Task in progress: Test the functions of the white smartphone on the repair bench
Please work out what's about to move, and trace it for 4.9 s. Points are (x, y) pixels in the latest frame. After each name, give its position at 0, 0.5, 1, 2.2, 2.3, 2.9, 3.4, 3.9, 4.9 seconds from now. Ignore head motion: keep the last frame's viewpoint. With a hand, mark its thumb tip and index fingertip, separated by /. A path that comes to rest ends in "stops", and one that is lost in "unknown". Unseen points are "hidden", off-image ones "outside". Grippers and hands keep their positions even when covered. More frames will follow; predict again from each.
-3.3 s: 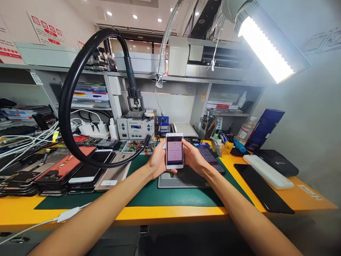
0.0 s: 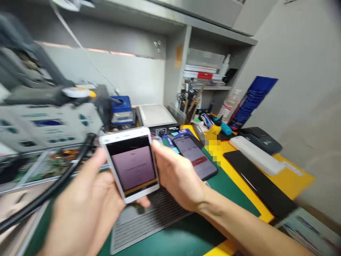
left hand: (120, 169)/(128, 150) (114, 149)/(152, 156) (113, 148)/(151, 160) (115, 149)/(152, 162) (115, 149)/(153, 162) (114, 149)/(152, 160) (113, 149)/(151, 159) (114, 147)/(152, 158) (110, 147)/(151, 158)
right hand: (150, 139)/(120, 166) (133, 175)/(128, 162) (138, 174)/(127, 161) (142, 149)/(123, 158) (142, 148)/(124, 158) (142, 149)/(123, 161) (138, 172)/(125, 162) (144, 144)/(132, 155) (144, 148)/(130, 157)

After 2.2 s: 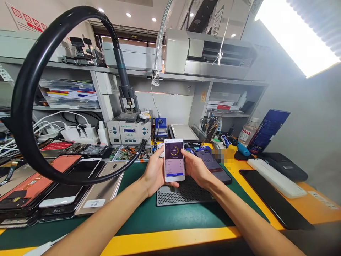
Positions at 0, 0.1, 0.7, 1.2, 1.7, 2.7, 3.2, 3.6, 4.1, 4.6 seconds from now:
right hand: (180, 149)/(168, 153) (180, 149)/(168, 153) (180, 148)/(169, 155) (178, 160)/(170, 155) (181, 147)/(173, 152) (181, 149)/(173, 152) (180, 149)/(174, 153) (180, 149)/(174, 153) (180, 148)/(172, 152) (181, 144)/(174, 153)

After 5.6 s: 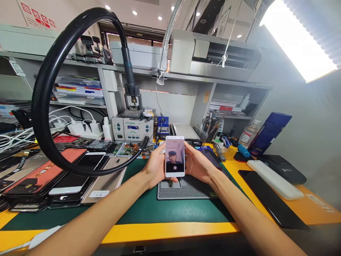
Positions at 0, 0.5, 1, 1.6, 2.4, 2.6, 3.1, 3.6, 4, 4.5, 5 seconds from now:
left hand: (168, 143)/(184, 155) (170, 151)/(180, 156) (170, 151)/(181, 156) (172, 155)/(180, 155) (173, 155)/(182, 156) (172, 155)/(182, 155) (172, 155)/(181, 156) (172, 154)/(181, 156) (173, 153)/(180, 156) (171, 152)/(179, 157) (171, 160)/(178, 155)
right hand: (184, 141)/(173, 150) (179, 151)/(172, 155) (179, 150)/(172, 155) (180, 162)/(173, 158) (177, 165)/(173, 159) (177, 165)/(174, 159) (176, 165)/(174, 160) (177, 164)/(174, 159) (179, 160)/(172, 158) (180, 158)/(173, 158) (181, 158)/(173, 156)

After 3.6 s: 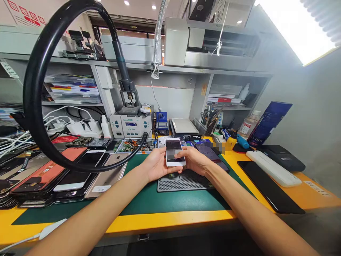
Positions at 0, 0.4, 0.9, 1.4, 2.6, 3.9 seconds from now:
white smartphone: (175, 152) (175, 152) (175, 152) (175, 152) (177, 150) (178, 145)
left hand: (171, 148)/(180, 150) (171, 148)/(179, 150) (169, 147)/(178, 150) (170, 154)/(176, 149) (173, 162)/(179, 150) (179, 162)/(183, 146)
right hand: (176, 157)/(172, 152) (177, 153)/(171, 152) (179, 152)/(172, 152) (180, 151)/(172, 150) (183, 154)/(173, 148) (185, 148)/(178, 143)

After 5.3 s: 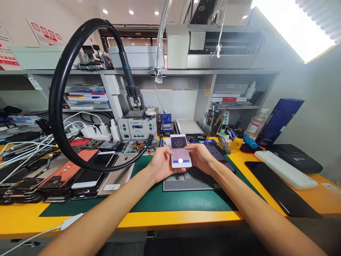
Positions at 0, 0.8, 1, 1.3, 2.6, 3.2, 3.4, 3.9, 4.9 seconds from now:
left hand: (174, 153)/(185, 149) (174, 152)/(186, 148) (175, 152)/(186, 148) (175, 151)/(186, 148) (169, 138)/(184, 147) (166, 138)/(184, 146) (165, 138)/(184, 146) (166, 139)/(184, 145) (171, 139)/(183, 140)
right hand: (184, 148)/(179, 151) (185, 153)/(177, 148) (184, 152)/(177, 147) (183, 153)/(176, 147) (184, 162)/(179, 151) (184, 163)/(179, 152) (183, 165)/(178, 152) (182, 164)/(177, 151) (179, 161)/(178, 147)

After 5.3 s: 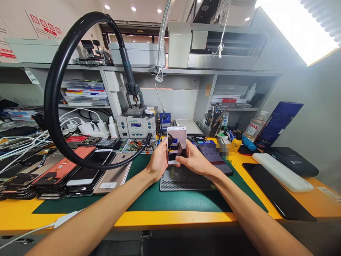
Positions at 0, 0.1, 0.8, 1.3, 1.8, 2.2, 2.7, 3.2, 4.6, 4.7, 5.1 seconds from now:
right hand: (176, 160)/(175, 146) (176, 160)/(175, 147) (177, 160)/(176, 147) (181, 163)/(176, 148) (183, 163)/(175, 149) stops

